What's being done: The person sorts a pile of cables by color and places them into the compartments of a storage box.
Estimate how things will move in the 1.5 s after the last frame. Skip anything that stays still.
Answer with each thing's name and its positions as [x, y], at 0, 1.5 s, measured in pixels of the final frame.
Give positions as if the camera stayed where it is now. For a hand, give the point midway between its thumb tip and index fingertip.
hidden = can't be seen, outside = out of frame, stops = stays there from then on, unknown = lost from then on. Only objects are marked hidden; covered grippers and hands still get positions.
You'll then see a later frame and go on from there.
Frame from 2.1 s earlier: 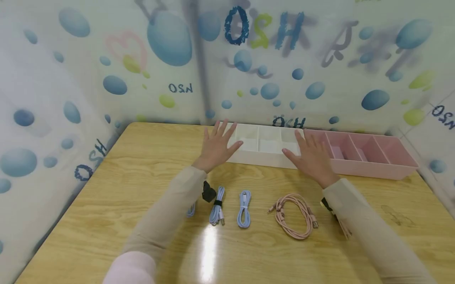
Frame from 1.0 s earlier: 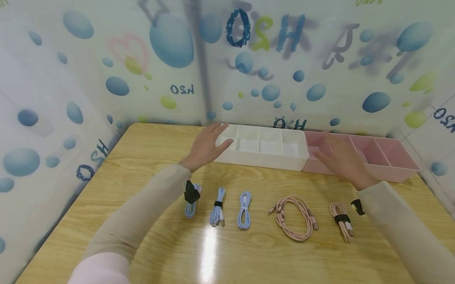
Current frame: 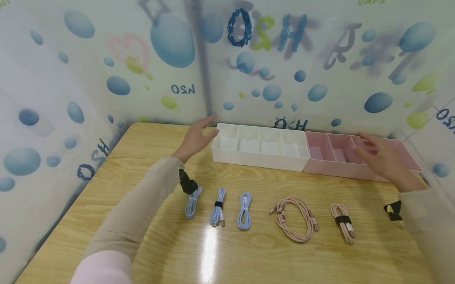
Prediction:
right hand: [352, 139] [409, 149]

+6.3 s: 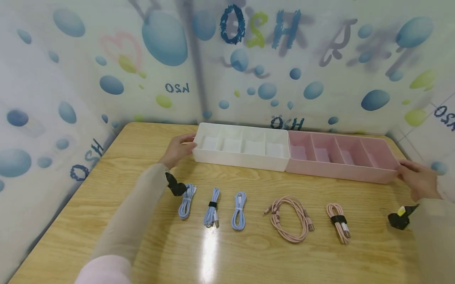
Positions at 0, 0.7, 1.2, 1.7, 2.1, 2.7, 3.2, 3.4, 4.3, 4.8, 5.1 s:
white compartment storage box: [242, 147] [225, 147] [216, 148] [210, 149] [205, 148] stops
pink compartment storage box: [341, 156] [323, 155] [314, 154] [308, 154] [302, 154] stops
left hand: [193, 139] [175, 141] [167, 142] [160, 143] [155, 144] stops
right hand: [390, 161] [372, 160] [361, 158] unknown

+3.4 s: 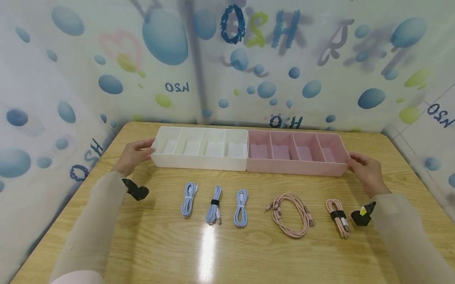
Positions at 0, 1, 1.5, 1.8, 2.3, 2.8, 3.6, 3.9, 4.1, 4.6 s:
right hand: [344, 155] [345, 155] [346, 155] [348, 155] [348, 156] [349, 156] [346, 162] [340, 169] [336, 174] [335, 183]

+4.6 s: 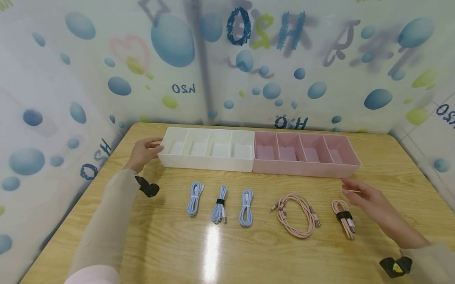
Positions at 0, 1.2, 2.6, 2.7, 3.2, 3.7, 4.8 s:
right hand: [341, 184] [346, 205] [340, 211] [340, 211] [339, 210] [339, 211] [345, 202]

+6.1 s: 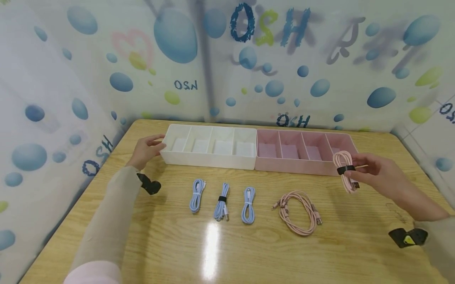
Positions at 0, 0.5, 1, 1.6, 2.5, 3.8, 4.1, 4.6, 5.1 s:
pink cable bundle with black strap: [346, 170] [343, 161] [343, 153] [338, 146] [330, 138] [320, 134] [321, 134] [321, 135] [315, 141]
right hand: [345, 166] [343, 156] [342, 148] [335, 141] [326, 131] [315, 130] [316, 130] [316, 131] [311, 137]

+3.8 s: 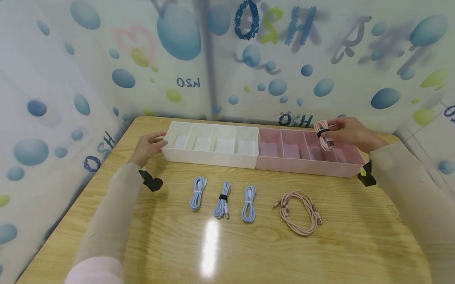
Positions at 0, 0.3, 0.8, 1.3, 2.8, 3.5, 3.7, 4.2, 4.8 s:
pink cable bundle with black strap: [323, 134] [324, 135] [324, 135] [318, 141] [312, 145] [312, 146] [312, 146] [312, 148] [313, 151]
right hand: [318, 130] [319, 130] [319, 131] [314, 137] [307, 142] [307, 143] stops

